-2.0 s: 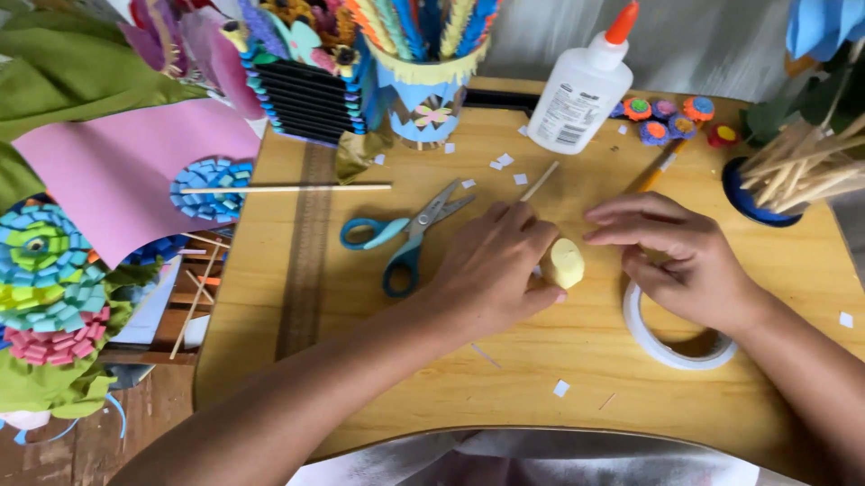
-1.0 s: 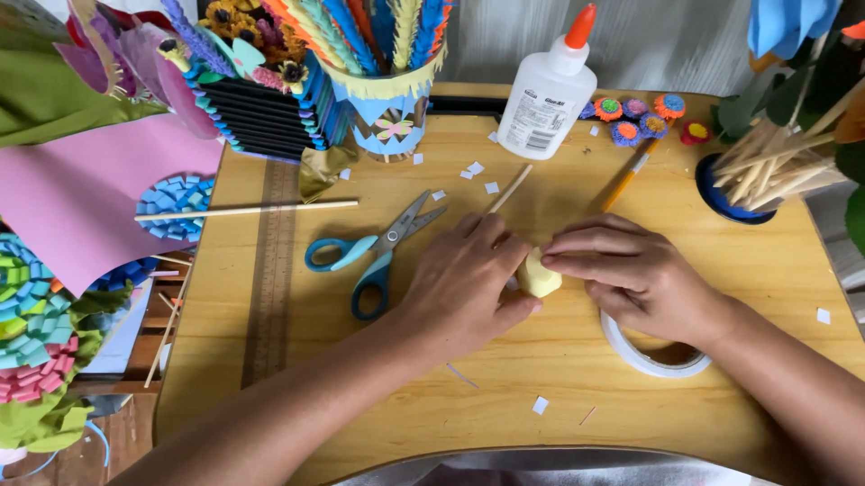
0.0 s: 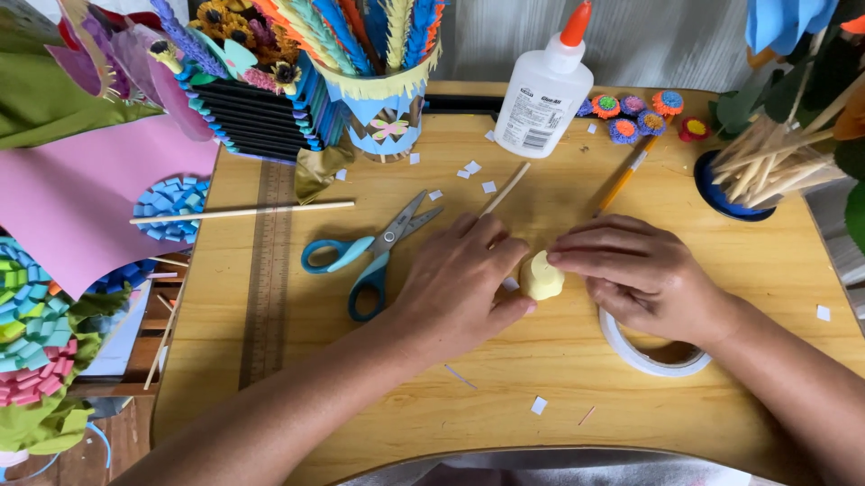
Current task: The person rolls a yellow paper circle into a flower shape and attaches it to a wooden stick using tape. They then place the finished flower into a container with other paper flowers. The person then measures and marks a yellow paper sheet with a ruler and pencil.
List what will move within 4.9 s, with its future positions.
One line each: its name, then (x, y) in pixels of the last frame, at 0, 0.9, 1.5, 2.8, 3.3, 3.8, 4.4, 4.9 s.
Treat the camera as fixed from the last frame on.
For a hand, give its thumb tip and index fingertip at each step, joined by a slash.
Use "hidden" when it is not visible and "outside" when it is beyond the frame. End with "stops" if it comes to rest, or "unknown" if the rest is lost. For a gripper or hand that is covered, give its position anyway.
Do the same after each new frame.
yellow rolled paper flower: (542, 277) (541, 282) (540, 289) (545, 285) (545, 285) (547, 298) (599, 223) (618, 234)
wooden stick: (484, 213) (476, 230) (522, 233) (536, 280) (480, 254) (486, 270) (487, 267) (495, 286)
left hand: (519, 301)/(518, 258) (460, 232)/(445, 237) (473, 254)/(483, 262) (545, 296)/(562, 275) (475, 266)/(496, 234) (488, 278)/(484, 269) (503, 269)/(490, 263) (495, 279)/(505, 265)
right hand: (584, 262)/(551, 265) (582, 282)/(551, 276) (577, 289)/(557, 284) (631, 212)/(631, 201) (558, 300)/(556, 262) (544, 301)/(515, 274) (630, 197)/(577, 185) (609, 232)/(592, 189)

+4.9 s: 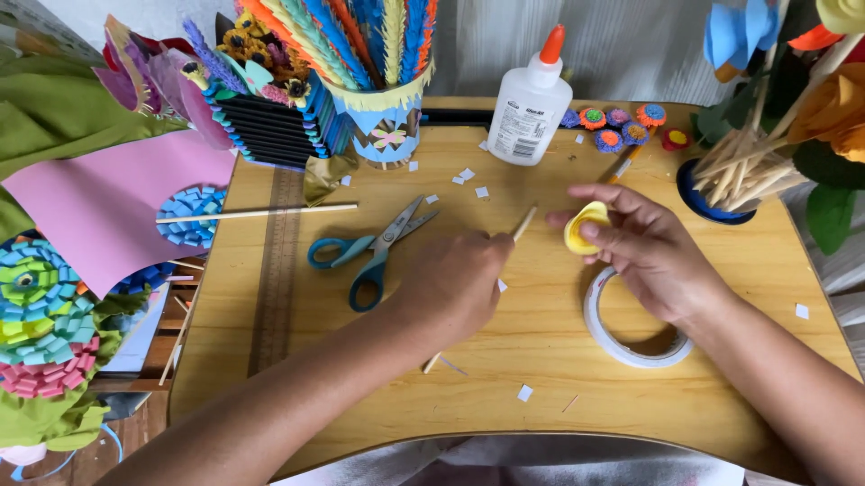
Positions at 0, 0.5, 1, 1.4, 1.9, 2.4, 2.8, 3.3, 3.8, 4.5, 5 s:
yellow rolled paper flower: (585, 229) (538, 270) (544, 266) stops
wooden stick: (484, 285) (492, 301) stops
white tape roll: (639, 316) (639, 316) (638, 312) (620, 256) (616, 246) (617, 243) (615, 243) (614, 246) stops
teal-handled scissors: (383, 243) (383, 243) (383, 243) (383, 243) (383, 243) (383, 243) (383, 239) (392, 240) (542, 219) (601, 207) (597, 207)
left hand: (483, 277)/(492, 264) (458, 251)/(464, 235) (498, 260)/(485, 261) (620, 309)/(597, 317) (629, 296)/(591, 303) (452, 263)/(439, 254) (362, 290)/(346, 273) (354, 279)/(327, 288) (475, 252)/(503, 216) (527, 244)/(520, 231) (525, 240)/(511, 229)
right hand: (585, 232)/(570, 193) (539, 277)/(531, 237) (638, 268)/(622, 267) (640, 218)/(641, 212) (630, 266)/(626, 215) (644, 239)/(637, 192) (643, 233)/(632, 194) (624, 259)/(627, 197) (623, 265)/(627, 199) stops

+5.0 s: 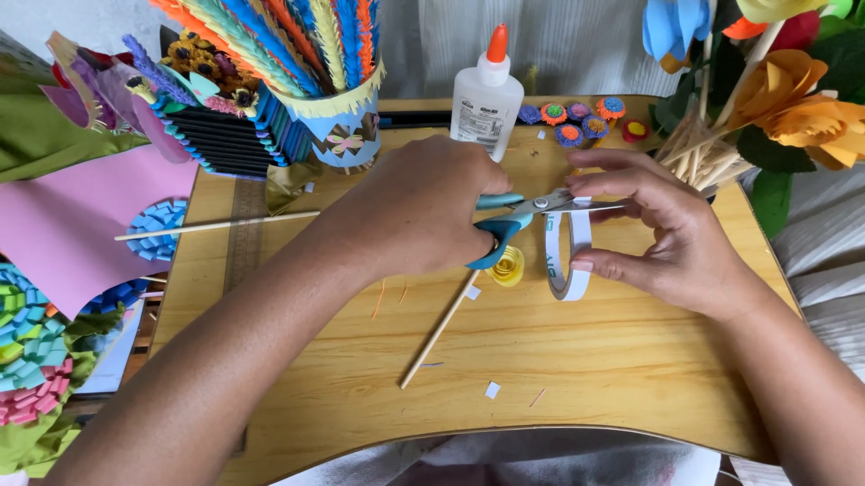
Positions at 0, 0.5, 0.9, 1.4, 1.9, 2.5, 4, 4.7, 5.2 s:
wooden stick: (457, 302) (457, 302) (457, 302) (457, 302) (457, 302) (457, 302) (458, 311) (554, 339) (558, 342)
white tape roll: (568, 248) (565, 248) (567, 249) (610, 268) (625, 284) stops
teal-handled scissors: (530, 207) (525, 211) (509, 213) (375, 234) (366, 239) stops
small white tape piece: hidden hidden (566, 195) (572, 146) (533, 209) (513, 214) (516, 214) (518, 227) (511, 232)
left hand: (478, 241)/(464, 231) (460, 230)/(463, 237) (475, 262)/(451, 236) (360, 267)/(338, 245) (430, 222)/(430, 222) (503, 214)/(505, 212) (503, 219)/(509, 217) (500, 228)/(511, 227) (502, 234)/(504, 231)
right hand: (578, 264)/(577, 196) (576, 265)/(574, 197) (577, 265)/(578, 198) (578, 236)/(580, 141) (558, 281)/(533, 204) (554, 296)/(521, 209) (527, 224)/(535, 199) (536, 241)/(530, 224) (528, 259)/(519, 230)

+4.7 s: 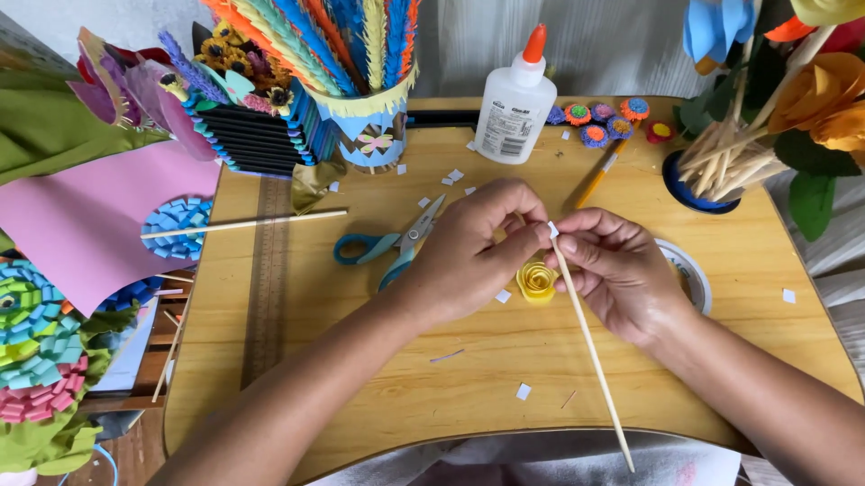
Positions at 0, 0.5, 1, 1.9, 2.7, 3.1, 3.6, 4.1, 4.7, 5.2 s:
wooden stick: (589, 342) (594, 345) (584, 332) (570, 316) (568, 324) (569, 292) (576, 301) (565, 295) (562, 290) (560, 285)
small white tape piece: (551, 229) (544, 234) (539, 232) (536, 218) (539, 220) (587, 182) (605, 187) (601, 176) stops
left hand: (539, 231)/(549, 230) (539, 236)/(541, 234) (529, 229)/(532, 233) (529, 213)/(520, 217) (530, 205)/(527, 206) (571, 287)/(572, 292) (580, 295)/(583, 304) (572, 283)/(578, 289) (568, 277)/(575, 287) (565, 276)/(574, 281)
right hand: (565, 244)/(559, 226) (559, 262)/(549, 232) (556, 260)/(548, 229) (550, 247)/(542, 216) (551, 253)/(546, 209) (592, 216)/(591, 174) (612, 196)/(580, 190) (606, 188)/(588, 188) (606, 185)/(595, 187) (609, 183)/(598, 186)

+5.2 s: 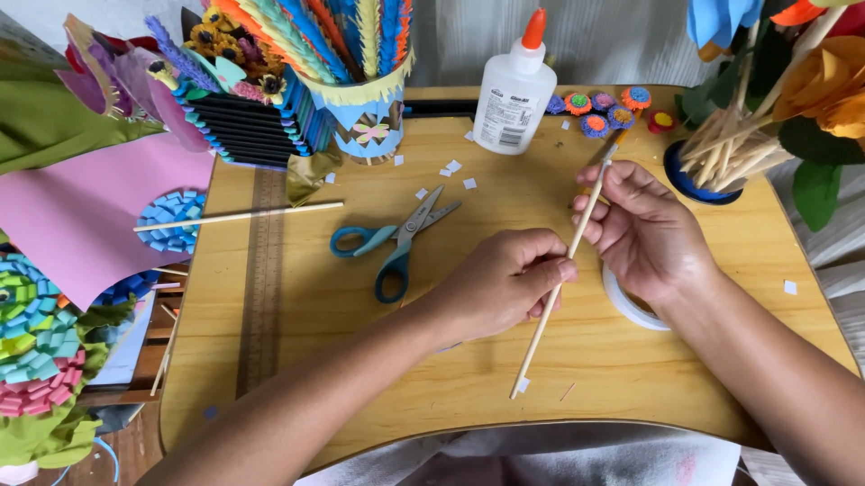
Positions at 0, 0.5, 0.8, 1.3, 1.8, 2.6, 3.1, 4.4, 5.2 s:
small white tape piece: (607, 162) (607, 165) (604, 163) (610, 167) (620, 178) hidden hidden (619, 179) (598, 155)
left hand: (566, 268)/(575, 274) (567, 266)/(561, 285) (560, 258)/(563, 283) (564, 263)/(560, 283) (564, 269)/(573, 282) (566, 267)/(557, 281) (564, 263)/(555, 275) (561, 260)/(549, 273) (564, 260)/(568, 267)
right hand: (612, 173)/(600, 176) (625, 164)/(583, 162) (638, 157)/(583, 169) (637, 159)/(589, 170) (630, 168)/(616, 169) (633, 173)/(626, 180) (632, 171)/(629, 184) (631, 165)/(609, 184) (636, 164)/(578, 172)

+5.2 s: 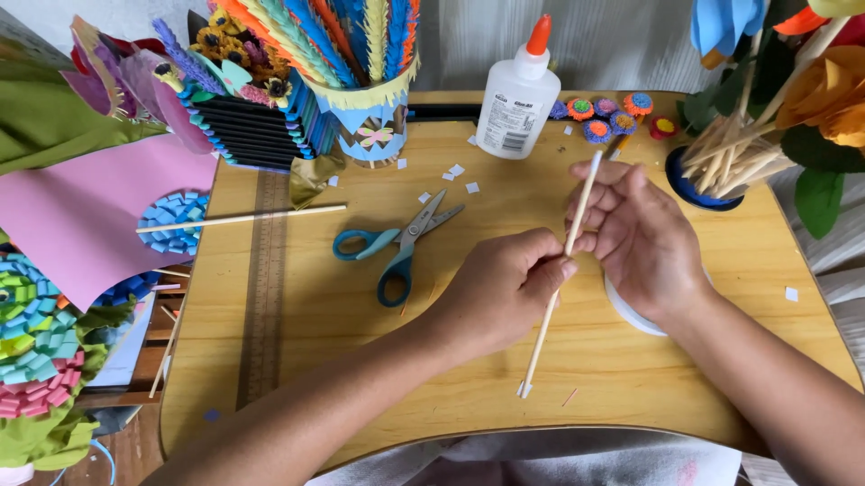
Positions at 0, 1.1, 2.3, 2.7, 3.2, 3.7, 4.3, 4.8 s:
wooden stick: (561, 273) (559, 319) (550, 320) (550, 321) (549, 321) (548, 323) (557, 313) (583, 290)
small white tape piece: (597, 159) (548, 206) (548, 206) (548, 207) (546, 207) (542, 210) (508, 189) hidden
left hand: (563, 264)/(567, 270) (530, 213)/(545, 210) (533, 217)/(548, 215) (532, 220)/(548, 214) (532, 218)/(546, 215) (528, 216)/(536, 220) (498, 192)/(495, 192) (473, 186)/(462, 180)
right hand: (635, 169)/(577, 176) (552, 270)/(552, 207) (548, 270)/(552, 208) (547, 270)/(552, 207) (546, 270)/(552, 208) (547, 271)/(548, 207) (562, 257)/(561, 198) (593, 228)/(590, 176)

